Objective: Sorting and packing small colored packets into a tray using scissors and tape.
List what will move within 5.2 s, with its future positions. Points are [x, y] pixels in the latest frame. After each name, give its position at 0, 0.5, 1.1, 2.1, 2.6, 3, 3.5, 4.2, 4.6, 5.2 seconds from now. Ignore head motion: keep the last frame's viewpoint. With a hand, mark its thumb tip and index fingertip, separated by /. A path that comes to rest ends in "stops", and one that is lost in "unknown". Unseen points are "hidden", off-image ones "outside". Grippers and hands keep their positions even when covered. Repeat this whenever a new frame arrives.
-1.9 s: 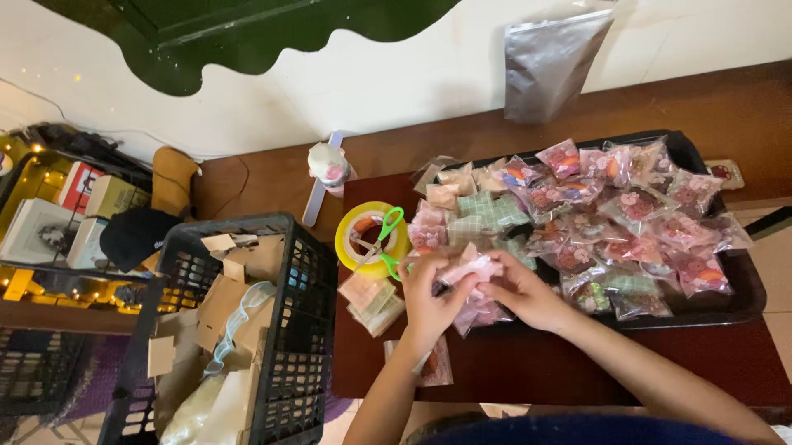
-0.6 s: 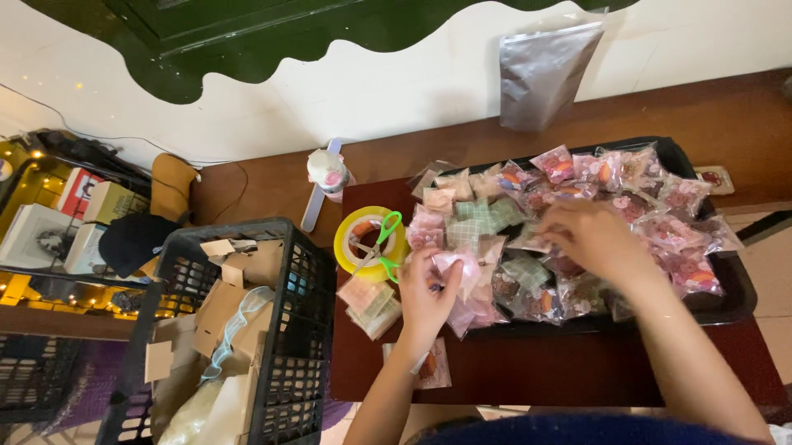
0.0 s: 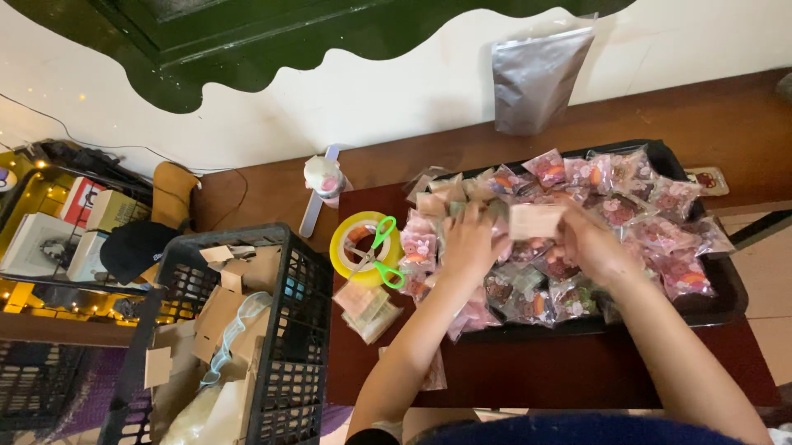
green-handled scissors: [375, 255] [375, 255] [375, 255] [372, 255] [369, 253] [371, 255] [369, 252] [371, 251] [358, 259] hidden
pink checked packet: [479, 256] [502, 243] [509, 241] [485, 234] stops
peach checked packet: [536, 221] hidden hidden [521, 245] stops
left hand: [508, 239]/[493, 216] [501, 240]/[502, 231] [495, 253]/[492, 229] [369, 287]/[358, 288] [363, 283]/[355, 288] [361, 286]/[354, 288] [368, 288]/[362, 287] [385, 298]/[381, 301] [376, 296]/[374, 305] [374, 299]/[368, 309]
right hand: [562, 205]/[536, 205] [513, 264]/[505, 236] [524, 246]/[523, 231] [387, 258]/[368, 237] [386, 275]/[364, 240] [389, 261]/[372, 242] [386, 254]/[375, 238] [382, 252]/[361, 240] [378, 248]/[368, 247] [364, 266]/[368, 262]

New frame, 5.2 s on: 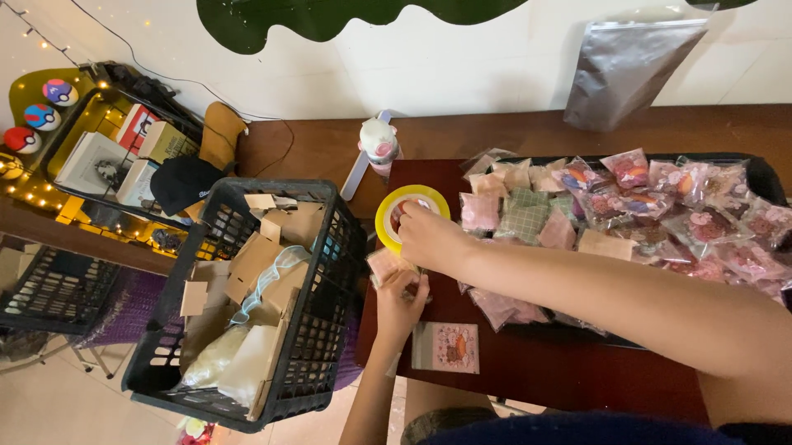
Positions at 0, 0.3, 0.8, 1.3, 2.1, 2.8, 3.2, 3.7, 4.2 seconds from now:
green-handled scissors: hidden hidden hidden [460, 257] [441, 231] stops
peach checked packet: [606, 246] [606, 246] [606, 246] [606, 246] [606, 246] [615, 229] [566, 241] [554, 254] [555, 252]
left hand: [425, 277]/[418, 286] [425, 278]/[418, 284] [425, 277]/[417, 285] [399, 268]/[404, 278] [438, 249]/[440, 245] [542, 260]/[541, 254] [543, 269]/[540, 261] stops
right hand: [423, 241]/[427, 238] [429, 244]/[430, 241] [431, 248]/[436, 246] [467, 243]/[458, 239] [472, 247]/[465, 213] [599, 244]/[616, 226] [574, 253]/[571, 232] [557, 267]/[558, 246] [558, 266]/[559, 245]

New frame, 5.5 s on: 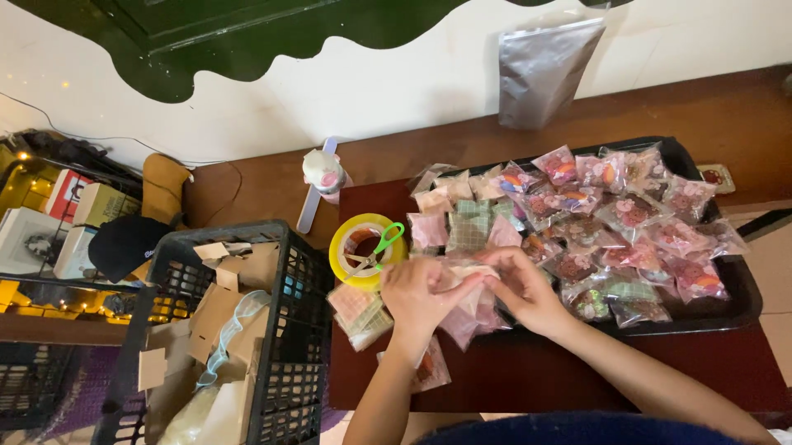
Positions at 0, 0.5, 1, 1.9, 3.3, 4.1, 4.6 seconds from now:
peach checked packet: [470, 272] [482, 277] [508, 228] [488, 257] stops
left hand: [479, 271]/[440, 280] [472, 273]/[459, 272] [447, 261]/[446, 246] [483, 279]/[479, 264] [472, 271]/[468, 254] [357, 292]/[339, 287] [372, 290]/[363, 296]
right hand: [487, 281]/[486, 261] [482, 294]/[479, 265] [523, 239]/[524, 214] [513, 320]/[503, 292] [570, 213]/[568, 201] [456, 276]/[445, 262] [380, 278]/[357, 263]

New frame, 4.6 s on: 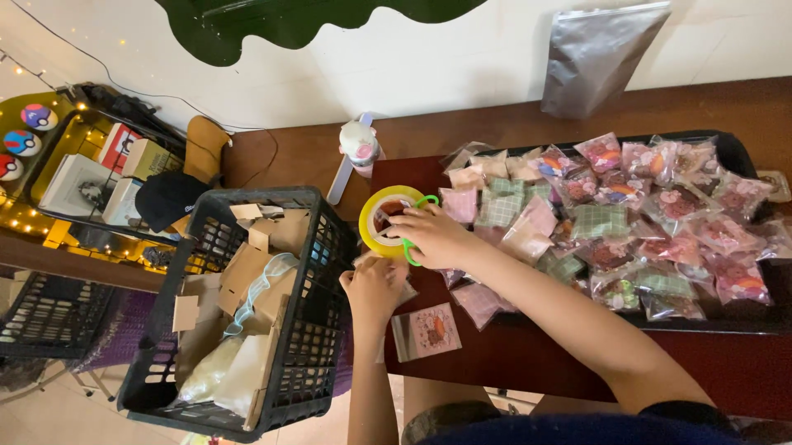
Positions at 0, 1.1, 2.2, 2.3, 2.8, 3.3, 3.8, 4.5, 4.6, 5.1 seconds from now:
green-handled scissors: [411, 230] [412, 228] hidden hidden hidden hidden [421, 238] [392, 232] [399, 236] [429, 248]
left hand: [403, 264]/[393, 268] [414, 268]/[415, 264] [409, 267]/[407, 267] [410, 267]/[409, 269] [403, 268]/[405, 262] [401, 267]/[405, 269] [405, 270]/[408, 267] [398, 289]/[402, 281] [395, 289]/[400, 280] [412, 271]/[413, 258]
right hand: [412, 253]/[390, 235] [433, 238]/[416, 207] [408, 226]/[409, 224] [407, 228]/[408, 225] [393, 238]/[390, 231] [410, 236]/[408, 230] [444, 231]/[426, 219] [417, 249]/[404, 222] [420, 241]/[408, 215] [433, 258]/[417, 226]

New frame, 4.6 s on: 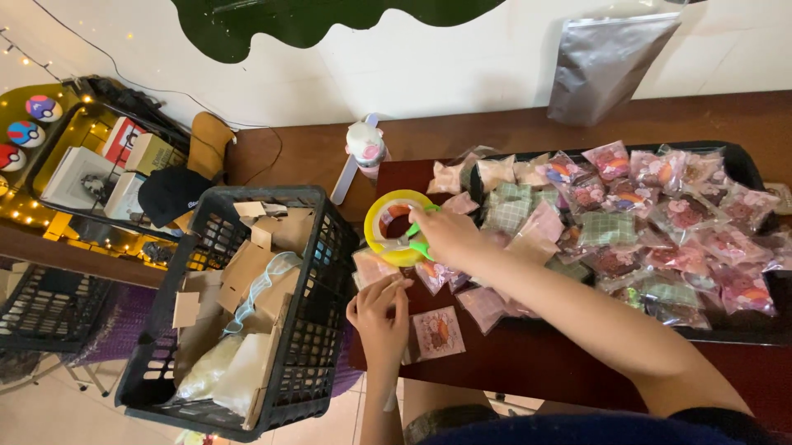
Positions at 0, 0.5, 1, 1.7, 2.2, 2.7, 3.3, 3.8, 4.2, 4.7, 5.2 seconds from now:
green-handled scissors: [413, 237] [444, 251] [469, 233] stops
pink packet with blue and orange contents: [561, 169] [561, 169] [571, 176] [568, 179] [552, 198] [510, 228] [512, 236] [519, 240] [531, 256] [532, 231] [518, 234]
left hand: [402, 291]/[407, 282] [421, 273]/[422, 261] [454, 247]/[461, 241] [487, 251]/[490, 251] [490, 252]/[496, 245] [498, 252]/[510, 250] [500, 254]/[505, 263] [510, 271]/[508, 263] [523, 290]/[518, 268] [507, 267]/[489, 229] [487, 251]/[482, 235]
right hand: [428, 244]/[417, 217] [440, 261]/[425, 229] [571, 192]/[571, 170] [564, 193]/[559, 167] [566, 208]/[561, 184] [513, 242]/[514, 215] [502, 256]/[511, 226] [505, 251]/[523, 227] [519, 273]/[548, 264] [521, 246]/[526, 217] [496, 271]/[511, 216]

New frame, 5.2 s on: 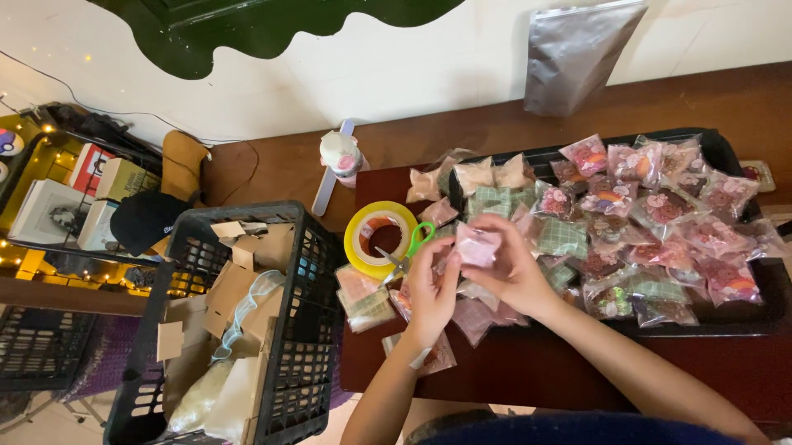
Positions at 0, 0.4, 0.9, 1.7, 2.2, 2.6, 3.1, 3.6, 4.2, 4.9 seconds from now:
pink packet with blue and orange contents: [476, 245] [460, 234] [504, 206] [516, 191] stops
green checked packet: [562, 237] [562, 237] [562, 237] [562, 237] [562, 237] [562, 237] [558, 223] [557, 227] [555, 208] [555, 208]
left hand: [458, 256]/[453, 240] [447, 254]/[433, 232] [457, 255]/[443, 225] [497, 288]/[499, 274] stops
right hand: [469, 276]/[478, 220] [474, 260]/[470, 236] [508, 224]/[512, 189] [561, 208]/[564, 175] [579, 281]/[576, 267] [562, 267]/[562, 255] [572, 265]/[559, 245] [574, 263]/[560, 251] [553, 264]/[553, 253] [633, 230]/[651, 206]

